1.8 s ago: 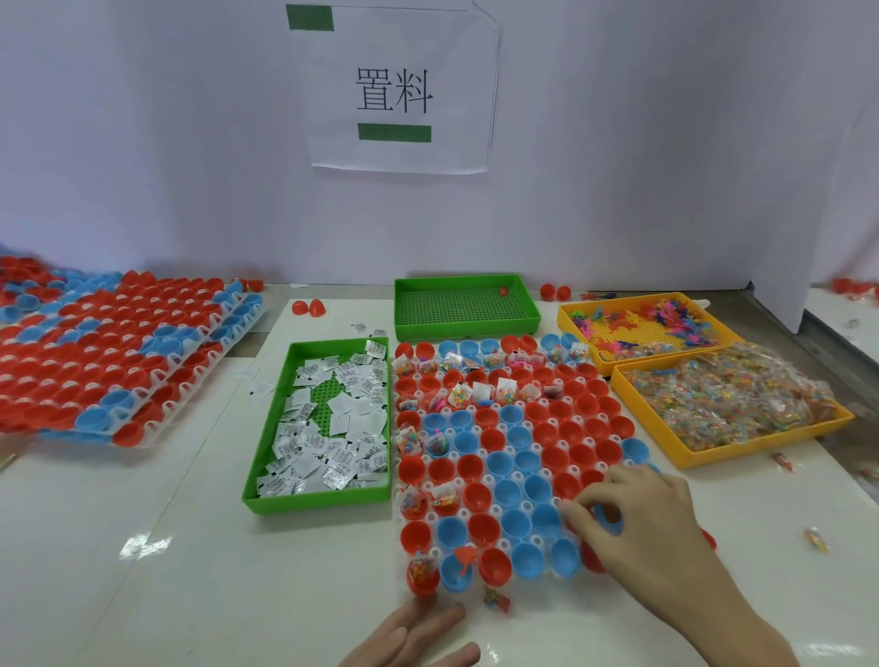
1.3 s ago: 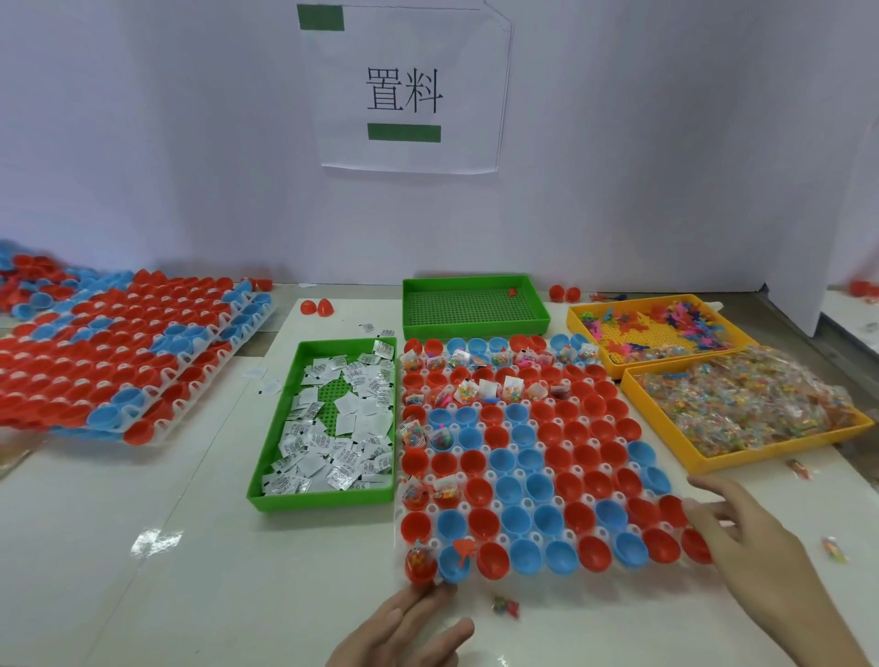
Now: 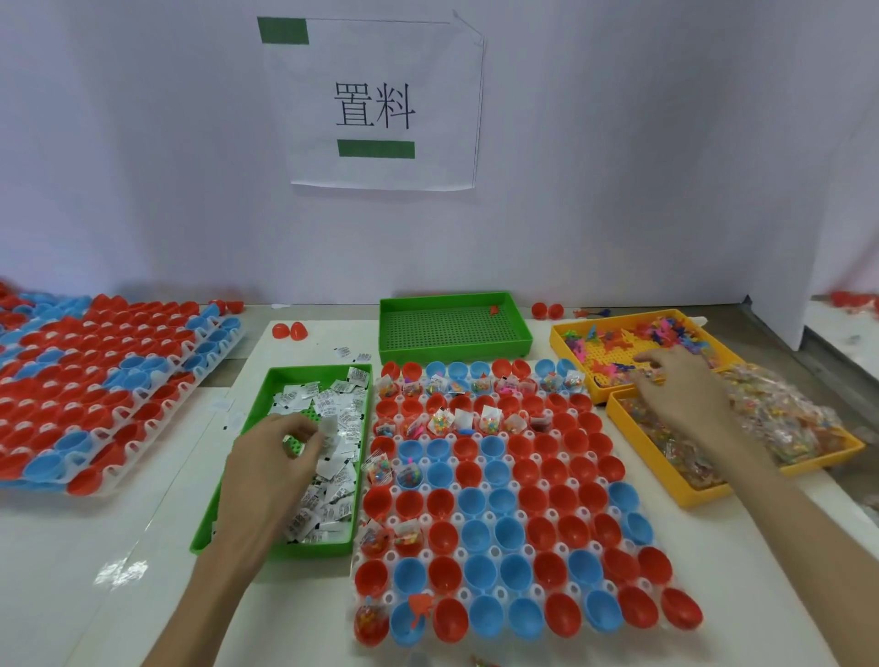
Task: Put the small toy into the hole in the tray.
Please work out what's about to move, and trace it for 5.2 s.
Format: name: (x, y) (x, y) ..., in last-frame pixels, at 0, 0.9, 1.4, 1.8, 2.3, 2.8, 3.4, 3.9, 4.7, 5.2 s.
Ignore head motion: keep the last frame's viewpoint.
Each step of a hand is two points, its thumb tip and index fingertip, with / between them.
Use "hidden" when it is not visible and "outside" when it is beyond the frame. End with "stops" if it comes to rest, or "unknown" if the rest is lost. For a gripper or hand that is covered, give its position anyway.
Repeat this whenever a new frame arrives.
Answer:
small pink toy: hidden (624, 353) (576, 334) (510, 397) (516, 426) (497, 436) (521, 438) (508, 435) (501, 457) (530, 463)
small white paper packet: (325, 428) (340, 426) (490, 416) (501, 398) (504, 414) (490, 423) (516, 430) (510, 428) (495, 451) (523, 457)
left hand: (324, 428)/(324, 434) (332, 434)/(332, 436) (476, 412)/(456, 418) (534, 419)/(526, 419) (512, 406)/(525, 429) (497, 415)/(511, 442) (519, 429)/(537, 436) (519, 434)/(528, 446) (494, 452)/(492, 435) (525, 461)/(524, 435)
right hand: (629, 373)/(637, 362) (627, 344)/(616, 343) (573, 334)/(576, 328) (524, 399)/(521, 389) (558, 400)/(537, 392) (639, 413)/(642, 412) (539, 423)/(539, 415) (525, 446)/(523, 429) (682, 407)/(690, 390) (530, 473)/(526, 452)

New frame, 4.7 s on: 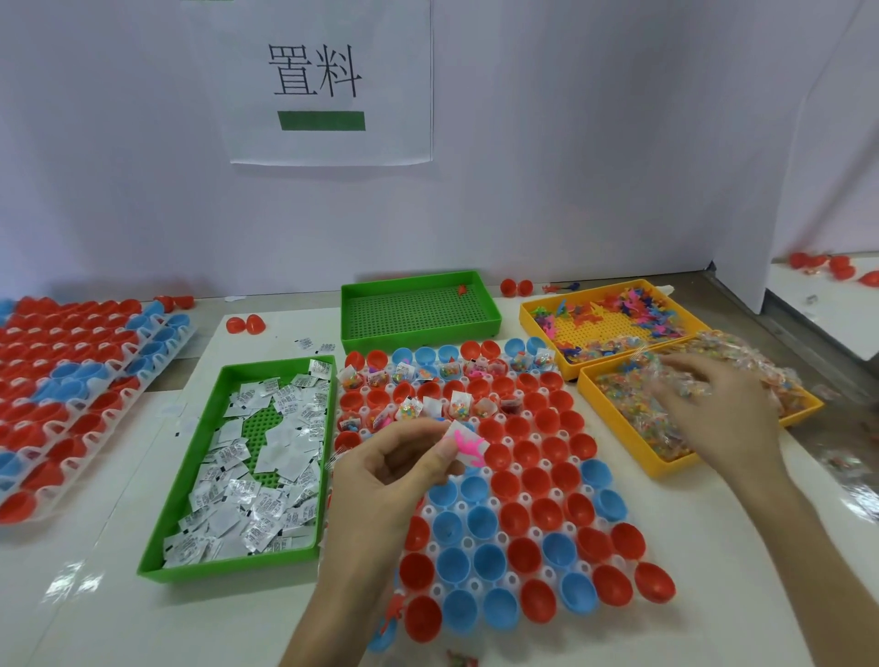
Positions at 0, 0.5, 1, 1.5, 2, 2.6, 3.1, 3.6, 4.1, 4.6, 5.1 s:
small pink toy: (470, 446) (500, 449) (510, 464) (509, 461) (507, 438) (535, 403) stops
small white paper packet: (463, 440) (492, 444) (508, 457) (505, 456) (507, 434) hidden hidden (539, 395) stops
small white paper packet: hidden hidden hidden hidden hidden hidden hidden (285, 460) (269, 446) (258, 451) (286, 429)
left hand: (456, 444)/(455, 425) (489, 452)/(488, 424) (503, 466)/(501, 443) (507, 467)/(508, 436) (495, 465)/(501, 441) (239, 487)/(257, 471) (262, 477)/(279, 463) (301, 468)/(300, 448) (273, 439)/(265, 447) (271, 451)/(261, 436) (289, 425)/(286, 419)
right hand: (650, 380)/(658, 362) (495, 464)/(491, 442) (507, 478)/(509, 448) (519, 467)/(521, 427) (517, 435)/(514, 419) (528, 400)/(526, 401) (525, 403)/(527, 396) (589, 324)/(581, 318) (579, 339)/(581, 341) (581, 329)/(574, 329) (591, 342)/(585, 337)

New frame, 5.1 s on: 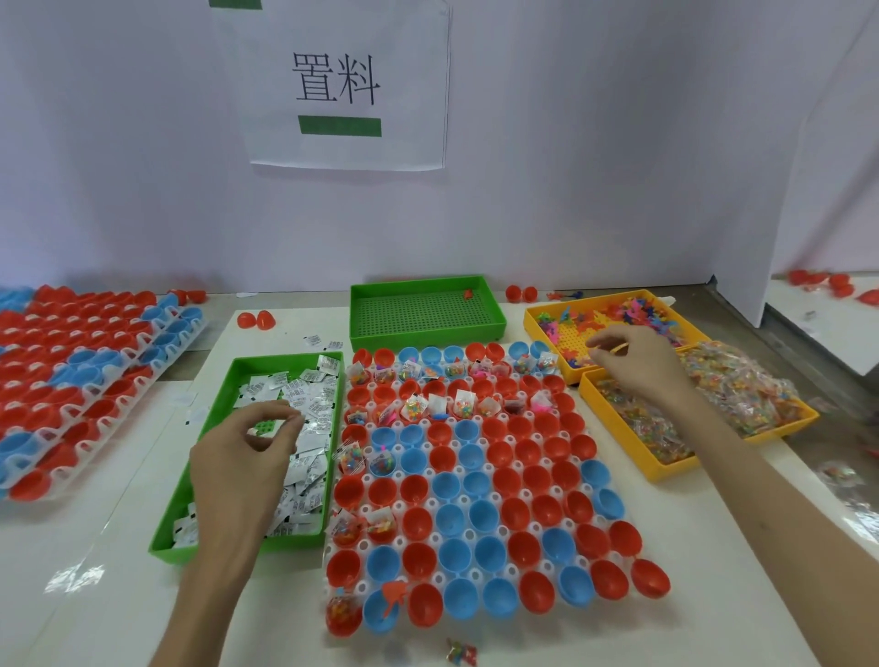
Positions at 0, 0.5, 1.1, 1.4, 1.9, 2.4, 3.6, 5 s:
small white paper packet: (297, 418) (298, 440) (306, 441) (341, 436) (465, 421) (489, 412) (380, 464) (412, 474)
small blue toy: hidden hidden hidden (590, 335) (537, 357) (513, 405) (377, 439) hidden
small red toy: hidden hidden hidden (578, 341) (525, 362) (469, 535) (447, 549) hidden
left hand: (299, 414)/(297, 409) (300, 446)/(299, 441) (309, 444)/(305, 441) (341, 441)/(342, 429) (470, 420)/(479, 405) (498, 407)/(509, 394) (383, 453)/(386, 454) (435, 492)/(428, 481)
right hand: (593, 347)/(587, 342) (575, 362)/(573, 367) (579, 361)/(575, 354) (586, 338)/(586, 328) (549, 361)/(550, 332) (522, 413)/(528, 386) (420, 568)/(417, 544) (419, 463)/(425, 455)

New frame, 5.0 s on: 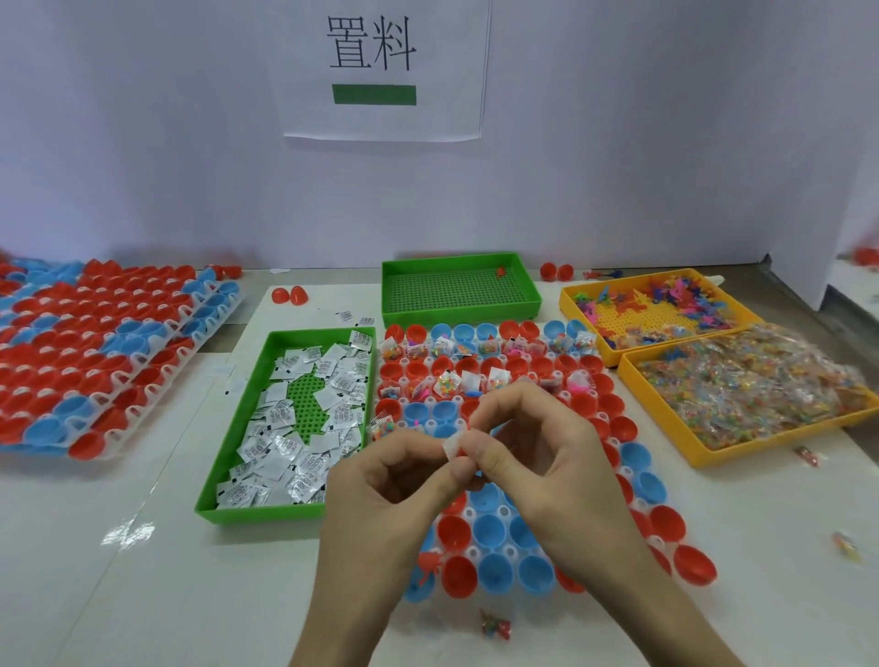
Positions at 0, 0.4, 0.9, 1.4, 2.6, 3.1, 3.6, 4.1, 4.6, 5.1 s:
small white paper packet: (455, 446) (486, 459) (619, 353) (595, 380) stops
small red toy: hidden (483, 470) (614, 358) (598, 385) hidden hidden hidden hidden hidden hidden
red fan-shaped toy: (429, 562) (429, 562) (429, 562) (429, 562) (420, 573) (434, 497) (460, 463) (482, 472) (487, 478) (497, 483)
left hand: (477, 464)/(469, 453) (486, 487)/(472, 411) (350, 443)/(349, 418) (347, 445)/(347, 444) (323, 421)/(320, 419) (304, 416)/(300, 414) (303, 407)/(297, 388) (355, 451)/(353, 450) (301, 423)/(306, 388) (343, 453)/(334, 421)
right hand: (459, 436)/(467, 427) (485, 467)/(489, 460) (613, 352)/(616, 355) (589, 376)/(596, 383) (404, 582)/(389, 580) (438, 491)/(428, 491) (473, 443)/(464, 442) (492, 454)/(488, 452) (497, 458)/(494, 448) (508, 463)/(502, 456)

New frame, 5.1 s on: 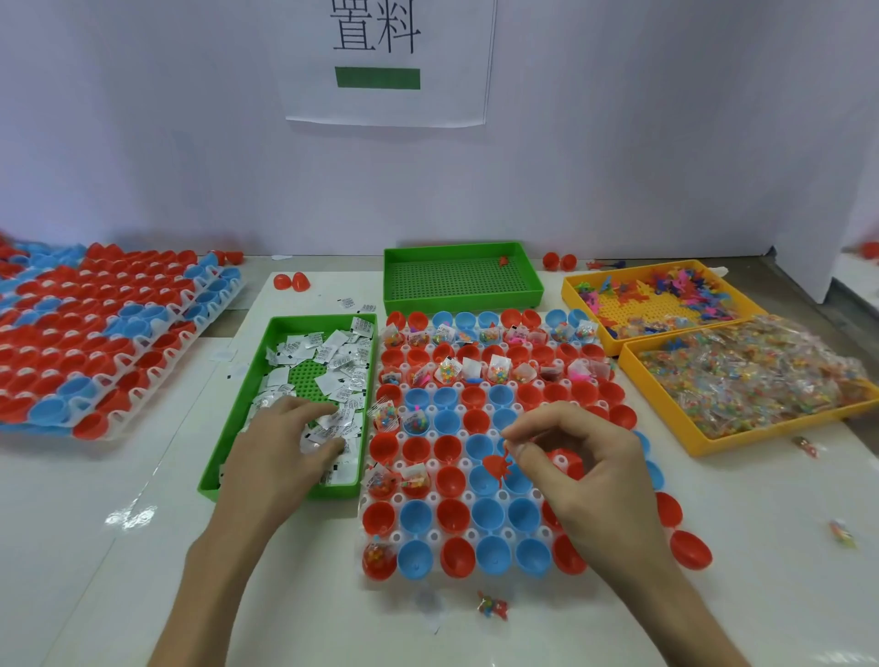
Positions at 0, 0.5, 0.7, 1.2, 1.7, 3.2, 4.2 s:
red fan-shaped toy: (496, 466) (500, 468) (496, 468) (450, 438) (457, 459) (481, 515) (449, 579)
small white paper packet: hidden (333, 402) (324, 394) (440, 435) (444, 449) (479, 523) hidden
small clear bag of colorful candy: (492, 605) (492, 605) (492, 605) (492, 605) (492, 605) (483, 494) (450, 584)
left hand: (344, 437)/(336, 406) (334, 395)/(328, 399) (326, 390)/(320, 395) (427, 436)/(449, 432) (455, 462)/(469, 451) (483, 534)/(486, 488) (438, 584)/(457, 567)
right hand: (508, 446)/(501, 438) (513, 448)/(506, 433) (508, 447)/(504, 433) (465, 410)/(463, 407) (506, 467)/(505, 454) (493, 504)/(474, 491) (449, 591)/(440, 563)

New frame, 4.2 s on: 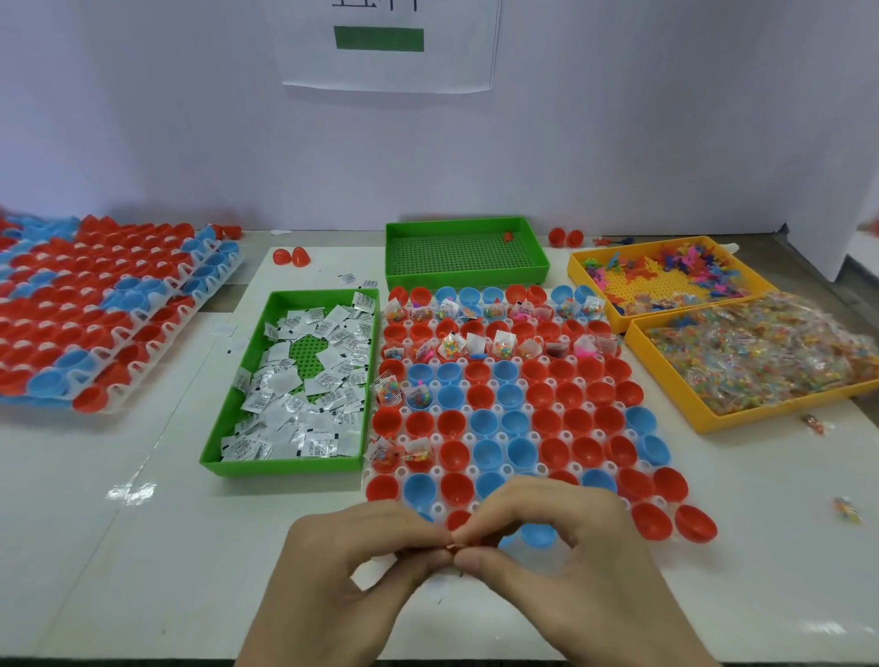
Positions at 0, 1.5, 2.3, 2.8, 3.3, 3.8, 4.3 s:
red fan-shaped toy: (453, 550) (416, 529) (419, 535) (419, 535) (419, 535) hidden hidden
small clear bag of colorful candy: (455, 554) (420, 526) (419, 530) (419, 530) (419, 530) hidden hidden
small white paper packet: hidden hidden (342, 388) (323, 363) (508, 346) (516, 355) (521, 375)
small clear bag of colorful candy: hidden hidden (718, 369) (765, 329) (571, 359) (546, 360) (507, 367)
left hand: (443, 554)/(462, 538) (419, 560)/(423, 468) (349, 389)/(346, 384) (332, 364)/(335, 357) (527, 366)/(500, 333) (514, 350)/(519, 337) (515, 390)/(510, 359)
right hand: (455, 560)/(446, 532) (402, 537)/(399, 511) (707, 368)/(706, 363) (753, 331)/(753, 324) (591, 351)/(581, 338) (559, 374)/(562, 351) (632, 305)/(626, 300)

